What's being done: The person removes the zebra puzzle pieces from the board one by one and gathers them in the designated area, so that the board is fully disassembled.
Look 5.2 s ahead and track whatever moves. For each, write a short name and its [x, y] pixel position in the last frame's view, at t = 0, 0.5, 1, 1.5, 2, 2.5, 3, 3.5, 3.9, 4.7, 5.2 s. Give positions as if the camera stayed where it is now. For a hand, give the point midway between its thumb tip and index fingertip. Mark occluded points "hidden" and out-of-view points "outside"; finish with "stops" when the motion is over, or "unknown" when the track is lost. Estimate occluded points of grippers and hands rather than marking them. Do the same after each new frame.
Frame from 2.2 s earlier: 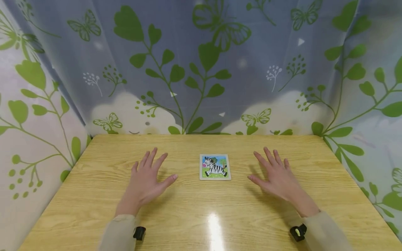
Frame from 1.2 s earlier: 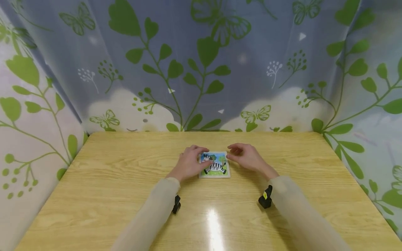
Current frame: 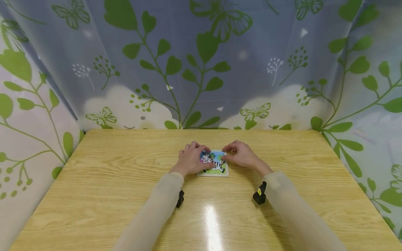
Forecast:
blue sky and tree corner puzzle piece: [220, 155] [220, 155] [220, 155] [220, 155] [220, 155] [219, 157] [220, 156] [220, 154] [228, 151] [247, 149] [248, 150]
right hand: [221, 153] [222, 153] [222, 153] [222, 153] [221, 153] [221, 154] [222, 153] [223, 151] [230, 149] [248, 146] [248, 147]

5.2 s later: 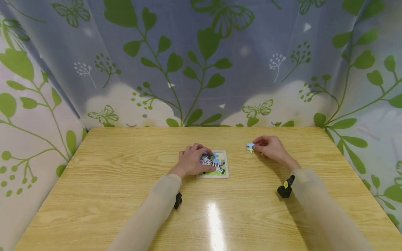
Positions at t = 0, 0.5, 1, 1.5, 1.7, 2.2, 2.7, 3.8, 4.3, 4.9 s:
right hand: [250, 144] [249, 144] [233, 154] [223, 159] stops

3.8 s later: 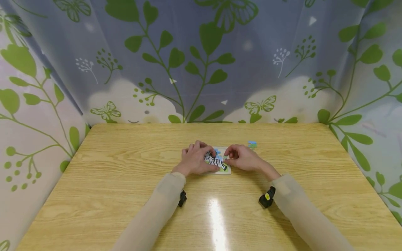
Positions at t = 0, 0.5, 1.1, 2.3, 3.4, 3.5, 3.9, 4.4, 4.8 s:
zebra rump and tail puzzle piece: [224, 160] [224, 160] [224, 159] [233, 157] [264, 147] stops
right hand: [224, 157] [224, 156] [225, 155] [236, 153] [265, 144] [266, 143] [266, 141] [266, 139] [252, 145]

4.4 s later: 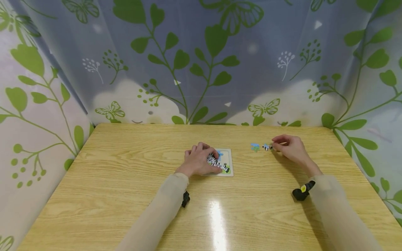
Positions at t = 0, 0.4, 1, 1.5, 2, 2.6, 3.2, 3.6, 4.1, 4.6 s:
zebra hind leg and grass puzzle piece: [226, 169] [226, 169] [226, 169] [226, 169] [227, 169] [227, 169] [227, 168] [227, 168] [230, 165] [248, 159]
left hand: [219, 163] [217, 162] [216, 162] [216, 162] [216, 161] [217, 162] [217, 162] [217, 162] [214, 161] [211, 158]
right hand: [269, 142] [255, 147] [234, 161] [227, 164] [225, 165] [225, 165] [225, 165] [226, 164] [230, 160] [248, 154]

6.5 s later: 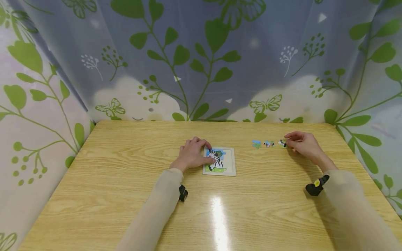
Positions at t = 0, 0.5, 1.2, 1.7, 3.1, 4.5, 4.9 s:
right hand: [281, 139] [265, 138] [238, 147] [227, 151] [224, 152] stops

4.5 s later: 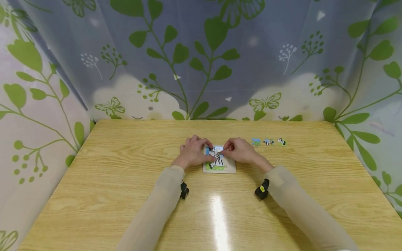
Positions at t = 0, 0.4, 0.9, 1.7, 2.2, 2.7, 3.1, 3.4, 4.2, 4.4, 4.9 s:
sky and zebra mane puzzle piece: [219, 151] [218, 151] [218, 151] [218, 151] [218, 151] [218, 150] [218, 150] [218, 150] [239, 151] [247, 154] [257, 157]
right hand: [222, 150] [221, 149] [223, 150] [224, 150] [223, 150] [222, 148] [222, 147] [222, 147] [242, 149] [249, 151] [259, 153]

